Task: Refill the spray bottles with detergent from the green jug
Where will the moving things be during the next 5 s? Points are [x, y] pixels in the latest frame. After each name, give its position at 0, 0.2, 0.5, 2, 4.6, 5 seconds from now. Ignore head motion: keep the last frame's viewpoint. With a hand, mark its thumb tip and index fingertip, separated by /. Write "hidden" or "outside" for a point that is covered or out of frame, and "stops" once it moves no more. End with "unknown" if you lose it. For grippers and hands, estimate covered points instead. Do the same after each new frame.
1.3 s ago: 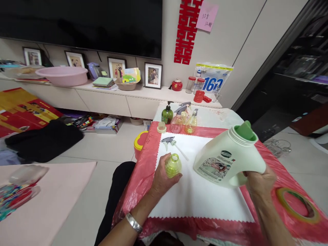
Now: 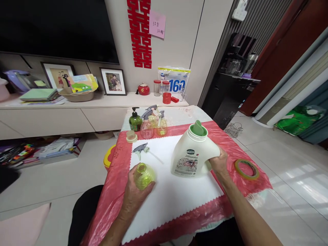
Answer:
roll of yellowish tape: [246, 169] [246, 169] [246, 169] [233, 153] [241, 160] [241, 160]
right hand: [209, 154]/[209, 151] [208, 153]/[209, 153] [205, 152]/[206, 154] [226, 153]/[230, 148] unknown

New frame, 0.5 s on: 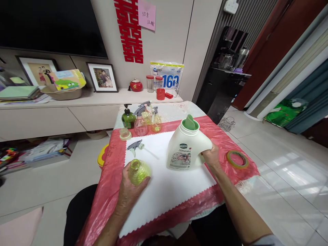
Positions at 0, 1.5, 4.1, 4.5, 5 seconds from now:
roll of yellowish tape: [237, 159] [225, 146] [232, 151] stops
right hand: [198, 146]/[200, 147] [219, 146]/[222, 141] unknown

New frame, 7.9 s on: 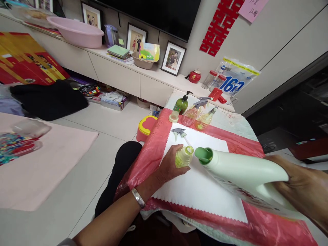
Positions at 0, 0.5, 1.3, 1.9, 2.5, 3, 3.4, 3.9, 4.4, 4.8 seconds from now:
right hand: [270, 178]/[261, 166] [269, 175]/[261, 167] [271, 172]/[261, 165] [268, 171]/[260, 164] [271, 170]/[263, 161] [271, 169]/[265, 161] [274, 171]/[268, 163] stops

